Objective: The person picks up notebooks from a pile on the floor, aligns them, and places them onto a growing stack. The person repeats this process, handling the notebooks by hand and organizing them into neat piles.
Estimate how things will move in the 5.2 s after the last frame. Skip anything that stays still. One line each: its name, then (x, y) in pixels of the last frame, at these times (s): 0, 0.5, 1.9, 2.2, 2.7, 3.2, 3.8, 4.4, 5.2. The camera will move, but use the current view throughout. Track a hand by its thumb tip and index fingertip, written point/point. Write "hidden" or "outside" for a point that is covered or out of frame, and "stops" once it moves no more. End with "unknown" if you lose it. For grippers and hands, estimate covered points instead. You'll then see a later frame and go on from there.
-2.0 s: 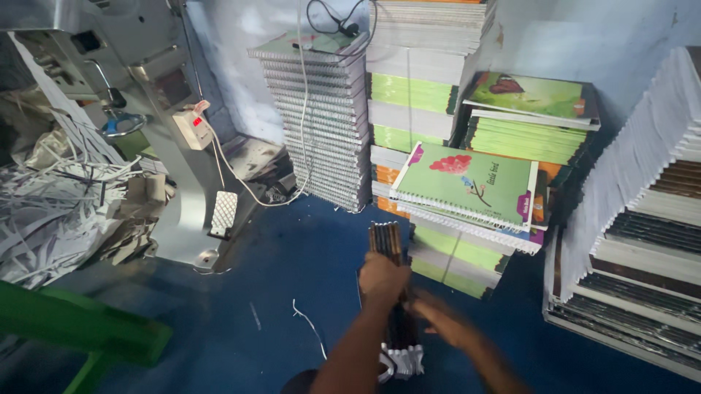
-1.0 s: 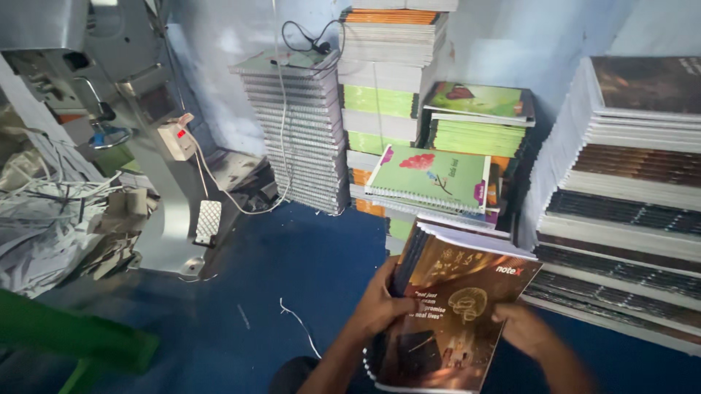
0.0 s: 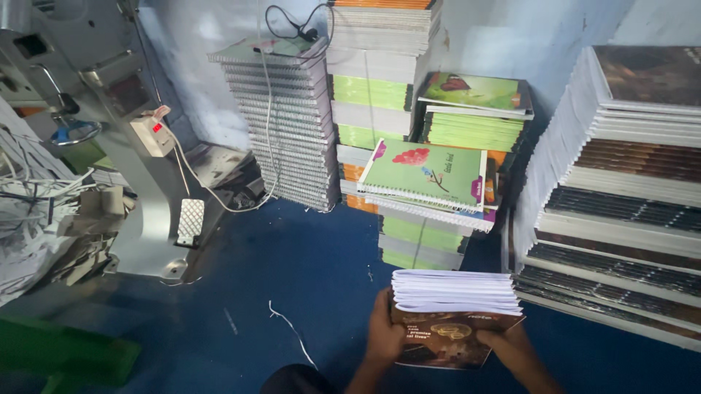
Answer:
left hand: (397, 326)/(398, 288) (399, 323)/(400, 289) (380, 297)/(398, 291) (381, 294)/(398, 294) (380, 298)/(394, 283) (378, 288)/(396, 285) (399, 286)/(383, 256) (463, 320)/(439, 280) (462, 324)/(438, 287)
right hand: (474, 331)/(474, 306) (444, 324)/(463, 253) (407, 315)/(433, 276) (404, 314)/(432, 276) (403, 317)/(432, 279) (431, 324)/(435, 268) (467, 323)/(472, 279) (468, 322)/(475, 278) (470, 321)/(495, 255)

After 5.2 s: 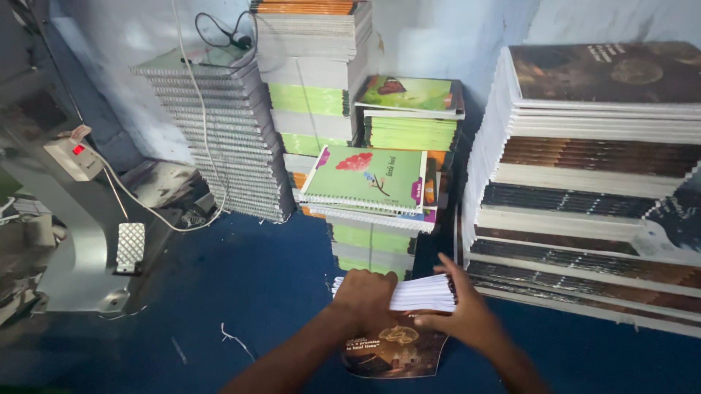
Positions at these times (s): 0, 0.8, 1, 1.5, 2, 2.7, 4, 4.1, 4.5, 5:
bundle of brown notebooks: (399, 323) (419, 281) (436, 279) (555, 239) outside outside outside outside outside outside
left hand: (409, 329)/(386, 293) (374, 261)/(369, 256) (382, 258)/(382, 254) (445, 206)/(446, 217) (547, 72)/(541, 103) (556, 7)/(545, 27) (582, 91)/(583, 71) (582, 92)/(583, 76) (589, 88)/(584, 75) (612, 103)/(652, 71)
right hand: (418, 324)/(440, 255) (490, 328)/(470, 317) (507, 323)/(486, 313) (639, 295)/(607, 284) outside outside outside (676, 106)/(690, 68) outside (696, 113)/(697, 88)

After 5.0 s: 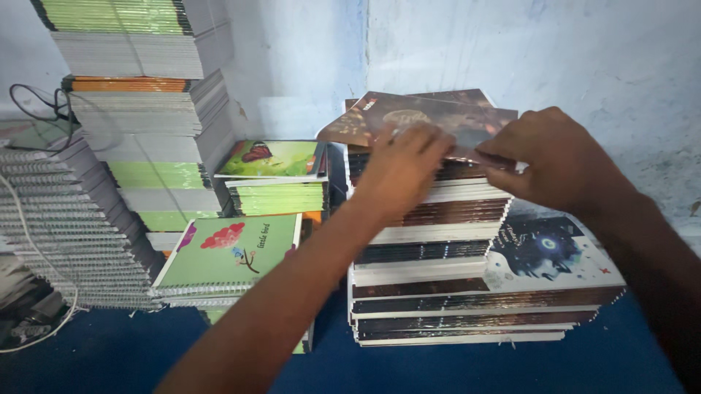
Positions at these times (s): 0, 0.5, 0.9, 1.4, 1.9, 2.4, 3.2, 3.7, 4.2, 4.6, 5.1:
thin pair of brown notebooks: (427, 123) (438, 117) (522, 88) (490, 95) (433, 123) (445, 115) (431, 116) (437, 117) (435, 125) (435, 128) (431, 130)
left hand: (430, 167)/(450, 141) (435, 136)/(446, 124) (452, 101)/(455, 80) (412, 109)/(415, 91) (332, 138)/(341, 108) (390, 127)/(381, 115) (392, 105)/(375, 126) (389, 124)/(380, 136) (387, 138)/(388, 139) (390, 143)/(391, 139) (386, 144)/(387, 146)
right hand: (485, 176)/(482, 155) (528, 153)/(544, 99) (556, 137)/(580, 100) (537, 114)/(545, 106) (507, 127)/(492, 122) (450, 133)/(440, 125) (487, 115)/(494, 131) (459, 109)/(461, 109) (452, 133)/(474, 107) (450, 136)/(472, 110) (456, 138)/(478, 113)

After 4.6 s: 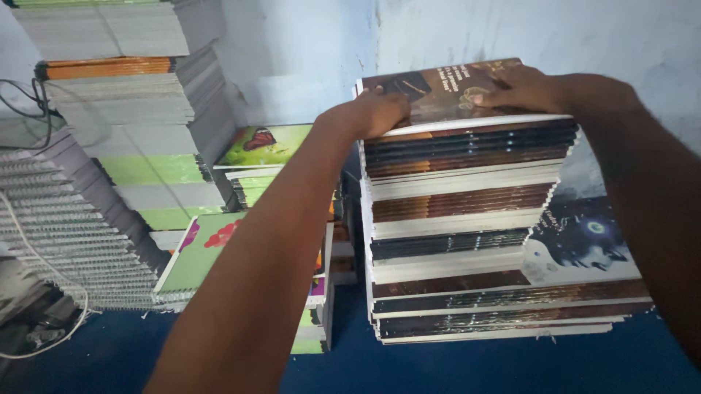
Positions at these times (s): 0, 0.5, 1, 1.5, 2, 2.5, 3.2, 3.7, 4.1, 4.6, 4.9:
left hand: (407, 117)/(408, 113) (403, 118)/(404, 121) (400, 125)/(401, 120) (396, 126)/(399, 121) (401, 127)/(403, 122) (412, 103)/(427, 88) (482, 150)/(446, 132) (480, 149)/(445, 127) (481, 148)/(449, 124) (472, 189)/(446, 119) (470, 191)/(446, 122)
right hand: (479, 104)/(503, 72) (486, 106)/(509, 76) (480, 108)/(500, 75) (478, 109)/(501, 72) (477, 109)/(491, 76) (483, 107)/(499, 82) (484, 117)/(479, 103) (438, 99)/(444, 95) (431, 87)/(441, 86) (440, 94)/(446, 79) (475, 83)/(491, 75)

